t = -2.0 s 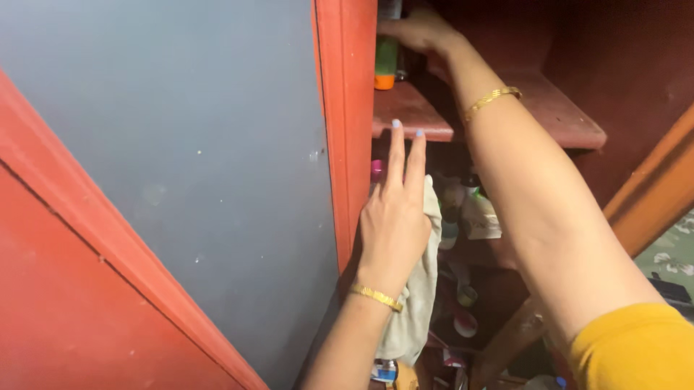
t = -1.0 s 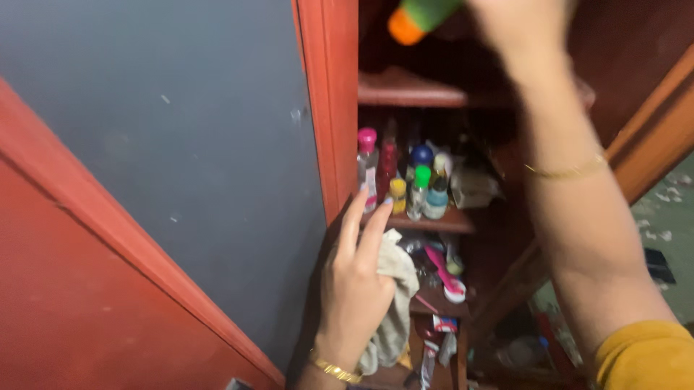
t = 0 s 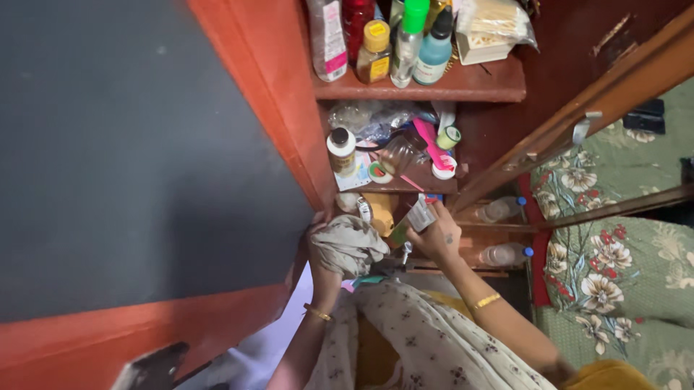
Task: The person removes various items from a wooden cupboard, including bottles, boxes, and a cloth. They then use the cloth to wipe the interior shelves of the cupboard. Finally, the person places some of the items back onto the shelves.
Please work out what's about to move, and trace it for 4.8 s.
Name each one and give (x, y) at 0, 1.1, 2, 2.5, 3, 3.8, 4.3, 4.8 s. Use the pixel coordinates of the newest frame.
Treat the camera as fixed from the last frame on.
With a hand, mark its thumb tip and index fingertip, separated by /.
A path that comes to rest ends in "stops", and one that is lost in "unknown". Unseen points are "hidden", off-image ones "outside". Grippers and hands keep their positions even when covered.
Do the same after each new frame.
beige cloth: (349, 245) (380, 242) outside outside outside outside outside outside
left hand: (339, 239)/(328, 225) (368, 235)/(363, 218) outside outside outside outside outside outside
right hand: (407, 228)/(420, 208) (411, 250)/(412, 226) unknown

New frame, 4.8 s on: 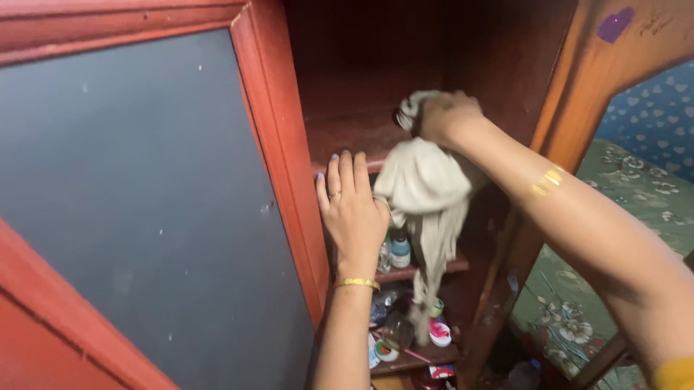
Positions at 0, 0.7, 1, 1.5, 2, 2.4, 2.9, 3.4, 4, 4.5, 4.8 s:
beige cloth: (426, 190) (442, 189) (481, 208) (427, 220) (417, 203) (415, 196) (403, 189) (404, 182) (401, 184) (408, 180) (406, 180)
right hand: (422, 132)/(431, 115) (417, 121)/(421, 103) (452, 135)/(453, 129) (374, 147)/(364, 128) (381, 134)/(381, 119) (374, 120)/(385, 113) (360, 119)/(372, 107) (359, 116)/(365, 106) (296, 127)/(293, 119) (333, 148)/(306, 146) (318, 148)/(292, 137)

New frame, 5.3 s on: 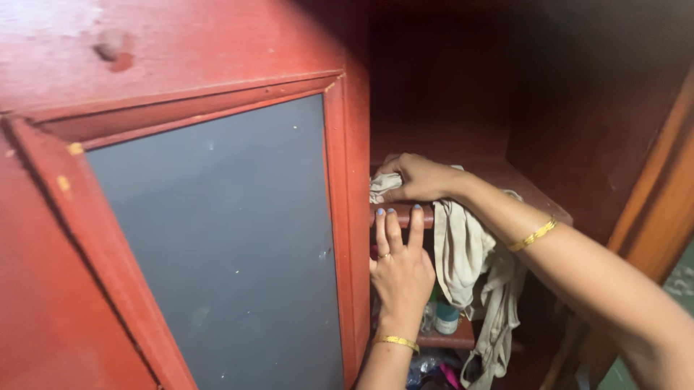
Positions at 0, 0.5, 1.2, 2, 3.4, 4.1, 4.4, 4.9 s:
beige cloth: (466, 249) (461, 249) (462, 249) (460, 250) (481, 217) (533, 301) (510, 205) (559, 196)
left hand: (419, 247)/(417, 208) (418, 249)/(414, 211) (416, 250)/(414, 210) (416, 251)/(413, 213) (427, 289)/(403, 251) (499, 292)/(457, 246) (505, 183)/(479, 148) (586, 110)/(599, 92)
right hand: (380, 200)/(373, 183) (381, 196)/(377, 179) (383, 199)/(377, 182) (391, 191)/(381, 193) (384, 221)/(376, 208) (500, 196)/(489, 226) (557, 203)/(564, 165) (599, 242)/(632, 156)

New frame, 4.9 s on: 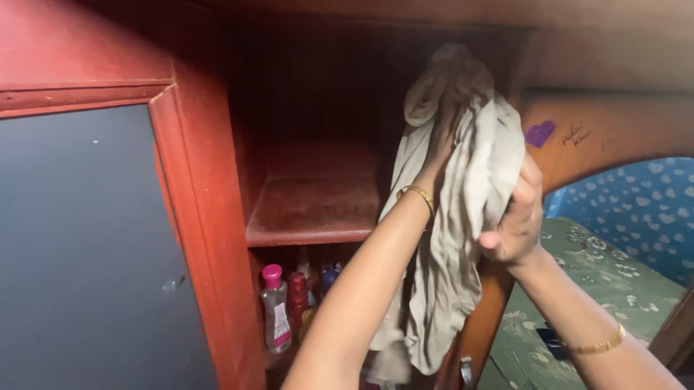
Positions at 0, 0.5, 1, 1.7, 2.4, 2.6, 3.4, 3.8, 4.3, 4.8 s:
beige cloth: (461, 195) (433, 220) (433, 206) (429, 221) (417, 244) (408, 258) (409, 246) (416, 257) (388, 280) (353, 336)
left hand: (471, 116)/(480, 99) (447, 104)/(456, 96) (442, 89)/(445, 88) (468, 144)/(442, 113) (432, 177)/(419, 158) (436, 216)/(431, 178) (449, 238)/(468, 217) (438, 237)/(455, 209) (388, 231)/(393, 212) (380, 280)/(380, 256)
right hand: (479, 242)/(499, 159) (439, 234)/(438, 186) (473, 139)/(478, 107) (480, 135)/(477, 116) (475, 188)/(476, 164) (473, 190)/(475, 165) (478, 194)/(480, 177) (484, 193)/(485, 176) (461, 299)/(465, 273) (466, 243)/(458, 243)

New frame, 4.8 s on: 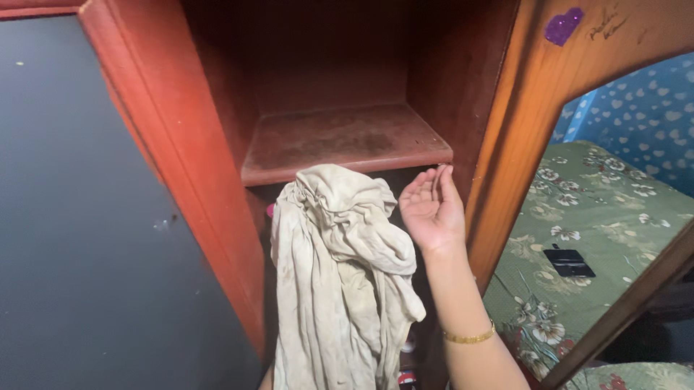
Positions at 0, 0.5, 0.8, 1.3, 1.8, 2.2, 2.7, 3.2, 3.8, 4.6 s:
beige cloth: (342, 265) (338, 274) (377, 282) (374, 181) (370, 209) (361, 192) (362, 194) (373, 183) (362, 138) (393, 166)
left hand: (363, 211)/(364, 188) (383, 216)/(367, 184) (391, 223)/(373, 190) (328, 181)/(303, 143) (336, 196)/(303, 164) (339, 193)/(305, 164) (339, 193)/(303, 164) (350, 197)/(307, 166) (346, 198)/(309, 169) (336, 203)/(313, 162)
right hand: (451, 167)/(443, 168) (428, 196)/(421, 211) (414, 302)/(416, 285) (353, 107)/(350, 90) (261, 153)/(274, 136) (274, 162)/(244, 171) (274, 159)/(246, 166) (306, 67)/(303, 42) (292, 37)/(281, 17) (359, 118)/(365, 97)

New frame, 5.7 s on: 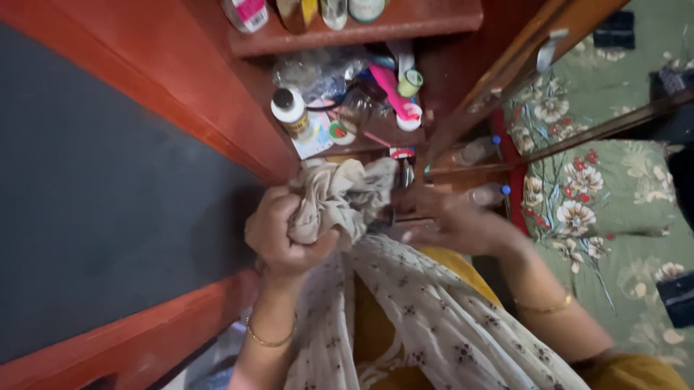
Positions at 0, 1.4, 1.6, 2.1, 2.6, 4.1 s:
beige cloth: (338, 200) (306, 212) stops
green and white tube with orange cap: hidden hidden hidden (362, 253) (362, 253) (348, 285)
small blue and white box: hidden hidden hidden (358, 257) (358, 257) (343, 287)
left hand: (340, 223)/(302, 198) (363, 207)/(356, 194) (377, 232)/(375, 222) (359, 296)/(355, 292) (352, 289)/(353, 288) (349, 287)/(345, 281)
right hand: (404, 243)/(391, 217) (389, 305)/(371, 295) (390, 312)/(378, 308) (366, 276)/(368, 275) (362, 274)/(360, 257) (339, 283)/(338, 274)

